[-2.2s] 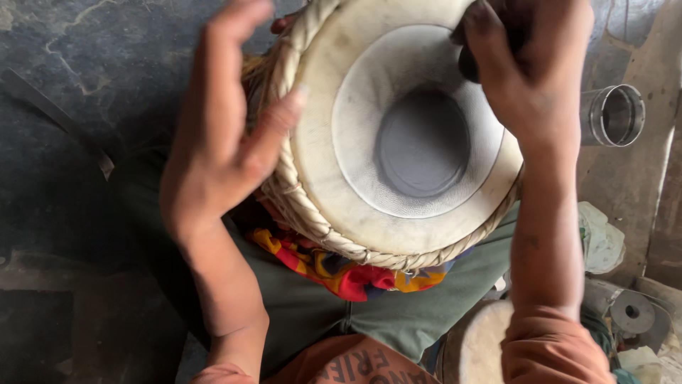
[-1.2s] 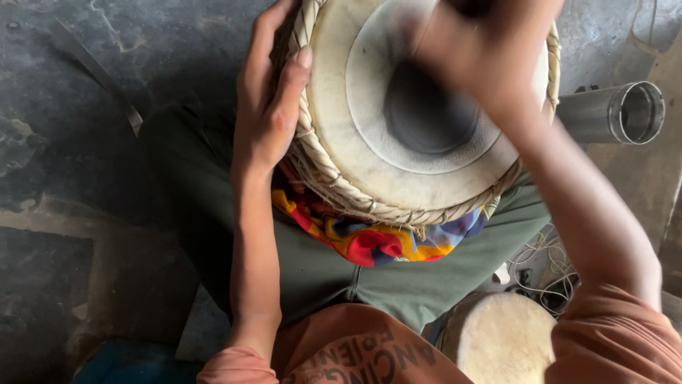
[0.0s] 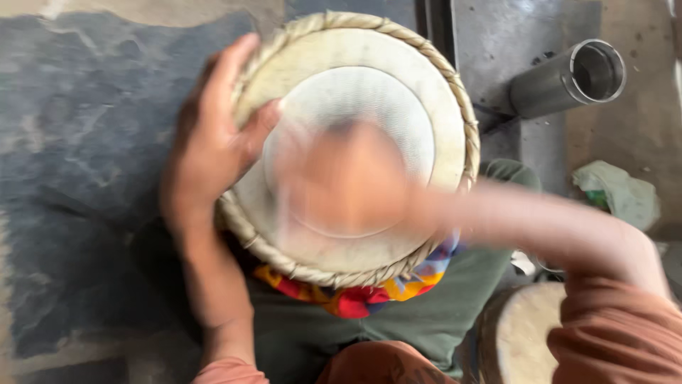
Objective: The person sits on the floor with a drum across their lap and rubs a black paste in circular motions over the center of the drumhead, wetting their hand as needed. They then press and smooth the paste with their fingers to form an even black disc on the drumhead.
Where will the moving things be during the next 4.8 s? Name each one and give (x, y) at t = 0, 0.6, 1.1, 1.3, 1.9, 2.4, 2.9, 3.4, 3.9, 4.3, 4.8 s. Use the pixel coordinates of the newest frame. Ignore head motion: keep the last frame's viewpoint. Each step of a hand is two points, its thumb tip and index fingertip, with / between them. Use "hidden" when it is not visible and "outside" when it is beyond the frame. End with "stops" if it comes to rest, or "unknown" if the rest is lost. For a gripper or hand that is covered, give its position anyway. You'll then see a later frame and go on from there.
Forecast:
smooth black polishing stone: hidden hidden hidden hidden hidden hidden outside (471, 74) (516, 152) (539, 192) (550, 190)
left hand: (278, 103)/(249, 44) (279, 103)/(245, 47) (278, 107)/(240, 56) (280, 109)/(246, 59) (282, 113)/(247, 64) (285, 116)/(254, 75) (285, 119)/(257, 73) (289, 120)/(259, 83) (289, 117)/(244, 73) (291, 127)/(242, 72) (279, 133)/(240, 81)
right hand: (296, 231)/(290, 201) (297, 145)/(299, 116) (331, 161)/(334, 136) (350, 136)/(354, 111) (327, 232)/(324, 208) (330, 198)/(322, 177) (358, 72)/(359, 55) (325, 204)/(315, 187) (342, 193)/(331, 181) (595, 177)/(591, 164) (534, 187)/(572, 174)

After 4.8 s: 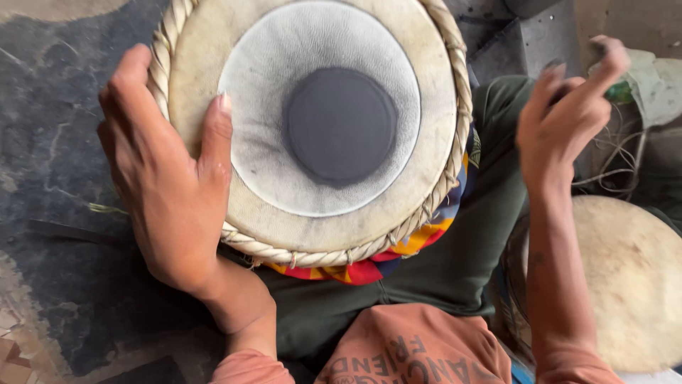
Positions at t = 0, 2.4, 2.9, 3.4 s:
tabla drum with braided rim and black center: (313, 117) (310, 110) (318, 114) (321, 100)
left hand: (224, 116)/(150, 66) (205, 104)/(176, 63) (247, 115)/(218, 86) (246, 104)/(222, 84)
right hand: (540, 97)/(583, 70) (339, 288)/(326, 263) unknown

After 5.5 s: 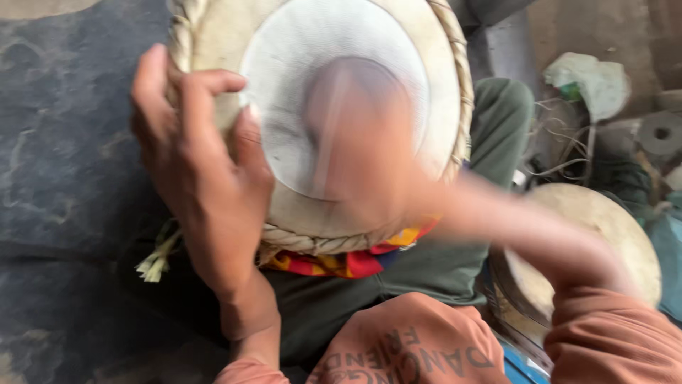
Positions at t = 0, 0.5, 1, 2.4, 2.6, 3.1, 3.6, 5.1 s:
smooth black polishing stone: hidden hidden outside (460, 196) (460, 198) (464, 205) (465, 201) (498, 184)
left hand: (253, 116)/(233, 95) (246, 118)/(198, 96) (233, 118)/(213, 97) (226, 124)/(216, 100) (225, 124)/(218, 107) (226, 125)/(217, 103) (308, 150)/(244, 87) (398, 248)/(361, 176)

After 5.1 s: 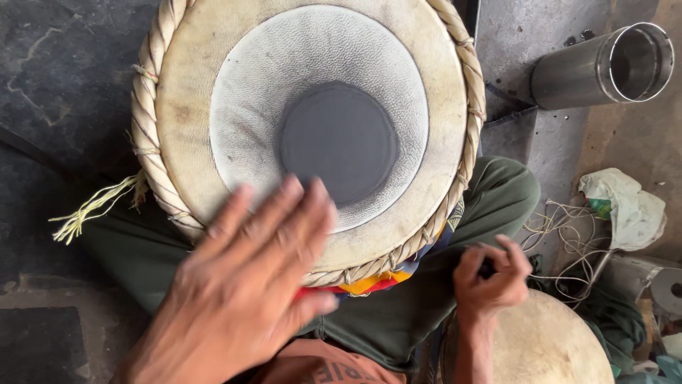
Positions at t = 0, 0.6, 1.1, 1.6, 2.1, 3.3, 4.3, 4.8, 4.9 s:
tabla drum with braided rim and black center: (309, 124) (307, 128) (306, 146) (329, 152) (335, 151) (348, 144) (365, 128) (348, 146) (343, 158)
smooth black polishing stone: (487, 268) (518, 155) hidden hidden hidden hidden hidden hidden hidden
left hand: (339, 301)/(331, 212) (280, 253)/(214, 217) (275, 258)/(192, 214) (288, 260)/(211, 219) (301, 259)/(224, 216) (310, 231)/(253, 191) (300, 247)/(251, 223) (340, 238)/(265, 236) (347, 249)/(264, 252)
right hand: (477, 243)/(497, 241) (639, 99)/(639, 58) (410, 60)/(412, 43) (362, 195)/(362, 165) (424, 19)/outside (439, 8)/outside (363, 185)/(375, 135) unknown

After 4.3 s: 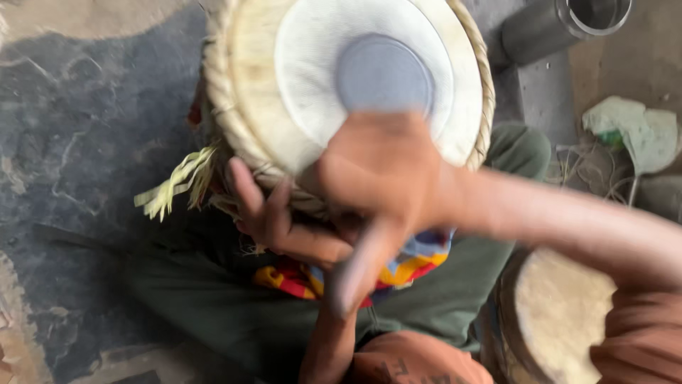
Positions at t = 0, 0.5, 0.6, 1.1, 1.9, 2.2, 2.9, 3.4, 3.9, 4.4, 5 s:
tabla drum with braided rim and black center: (347, 87) (334, 103) (332, 111) (304, 154) (315, 153) stops
smooth black polishing stone: hidden hidden hidden outside hidden hidden (465, 65) (464, 66) (455, 68) (430, 75) (442, 71)
left hand: (326, 221)/(278, 209) (359, 201)/(292, 212) (368, 208)/(295, 223) (327, 257)/(261, 261) (327, 268)/(300, 232) (344, 254)/(326, 220) (340, 196)/(350, 151) (385, 230)/(336, 141) (389, 160)/(342, 63) (379, 50)/outside (450, 137)/(480, 14)

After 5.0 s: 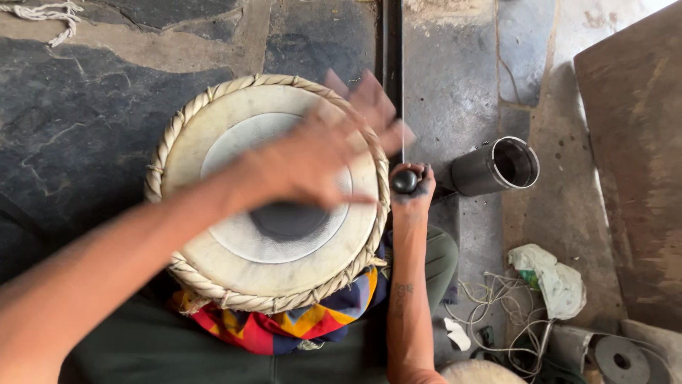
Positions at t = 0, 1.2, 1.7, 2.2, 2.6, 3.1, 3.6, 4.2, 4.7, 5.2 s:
tabla drum with braided rim and black center: (269, 194) (269, 194) (269, 194) (269, 194) (269, 194) (283, 196) (281, 198) (282, 197) (280, 195) (285, 199)
smooth black polishing stone: (404, 181) (460, 262) (422, 310) (436, 241) (431, 222) hidden hidden hidden hidden hidden
left hand: (382, 222)/(417, 143) (308, 286)/(305, 202) (324, 233)/(326, 156) (335, 266)/(337, 186) (296, 331)/(329, 252) (229, 167)/(198, 98) (234, 165)/(202, 100) (231, 168)/(199, 107) (232, 165)/(195, 104) (239, 163)/(198, 100)
right hand: (420, 155)/(418, 160) (449, 246)/(468, 244) (406, 287)/(433, 287) (423, 224)/(440, 222) (511, 189)/(471, 164) (219, 266)/(211, 231) (245, 171)/(251, 154) (262, 198)/(266, 191) (237, 254)/(233, 246) (251, 208)/(244, 196)

